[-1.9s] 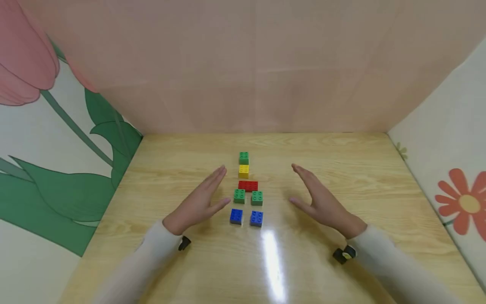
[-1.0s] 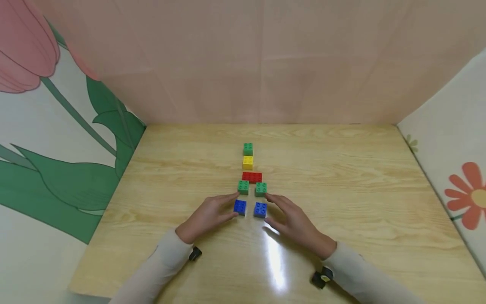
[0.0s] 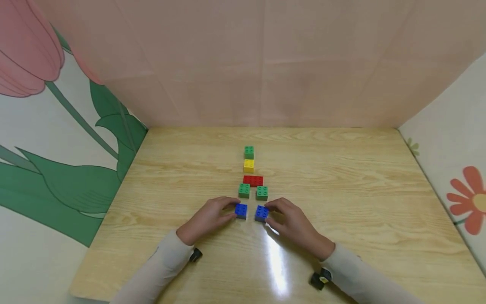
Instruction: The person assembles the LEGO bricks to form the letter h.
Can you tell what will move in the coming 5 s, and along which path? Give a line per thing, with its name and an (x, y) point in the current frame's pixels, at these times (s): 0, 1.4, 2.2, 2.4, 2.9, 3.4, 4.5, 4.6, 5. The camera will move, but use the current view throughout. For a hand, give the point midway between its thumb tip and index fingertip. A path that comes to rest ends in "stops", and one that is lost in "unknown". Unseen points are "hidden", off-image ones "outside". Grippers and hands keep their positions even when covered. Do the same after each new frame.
blue square LEGO brick: (262, 214) (256, 207) (246, 207) (246, 207) stops
right hand: (274, 214) (268, 208) (258, 208) (258, 209) (257, 209) (254, 210) stops

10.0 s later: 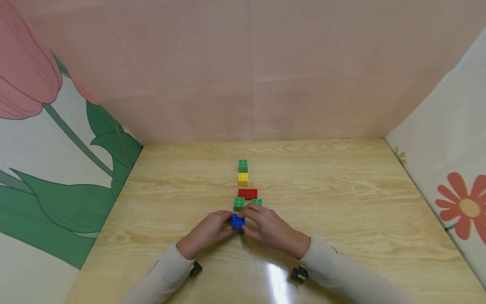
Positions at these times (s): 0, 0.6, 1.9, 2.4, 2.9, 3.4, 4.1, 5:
blue square LEGO brick: (238, 230) (239, 230) (239, 229) (240, 229) (240, 230) (239, 229) (228, 223) (215, 213)
blue square LEGO brick: (238, 221) (238, 221) (238, 221) (239, 221) (240, 222) (238, 221) (226, 215) (213, 205)
left hand: (247, 226) (246, 227) (247, 228) (247, 228) (247, 227) (245, 226) (232, 220) (219, 211)
right hand: (249, 225) (248, 225) (248, 226) (248, 226) (249, 224) (253, 217) (265, 205) (269, 206)

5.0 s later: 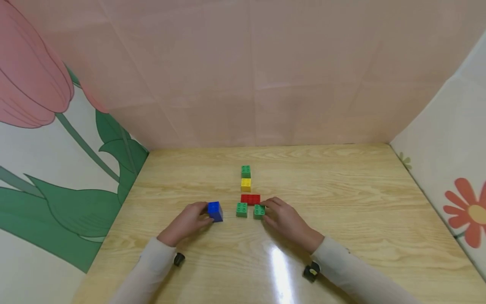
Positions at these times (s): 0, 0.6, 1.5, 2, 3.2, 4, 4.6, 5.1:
green square LEGO brick: (241, 209) (241, 209) (241, 209) (241, 209) (242, 211) (246, 214) (251, 222) (253, 224)
left hand: (222, 216) (223, 213) (241, 193) (254, 204) (248, 209) (252, 212) (258, 217) (260, 220)

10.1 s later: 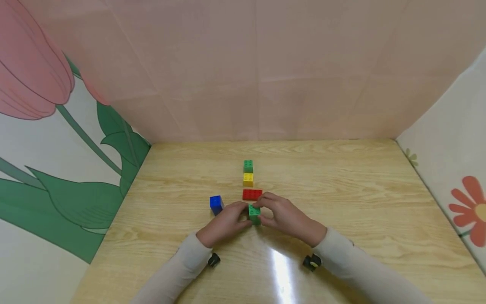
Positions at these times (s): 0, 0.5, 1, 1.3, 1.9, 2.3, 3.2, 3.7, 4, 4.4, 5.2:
left hand: (262, 217) (262, 217) (262, 218) (262, 217) (262, 217) (262, 214) (244, 195) (226, 197) (225, 200) (225, 202) (226, 205)
right hand: (264, 214) (264, 214) (264, 215) (264, 215) (265, 215) (264, 212) (270, 194) stops

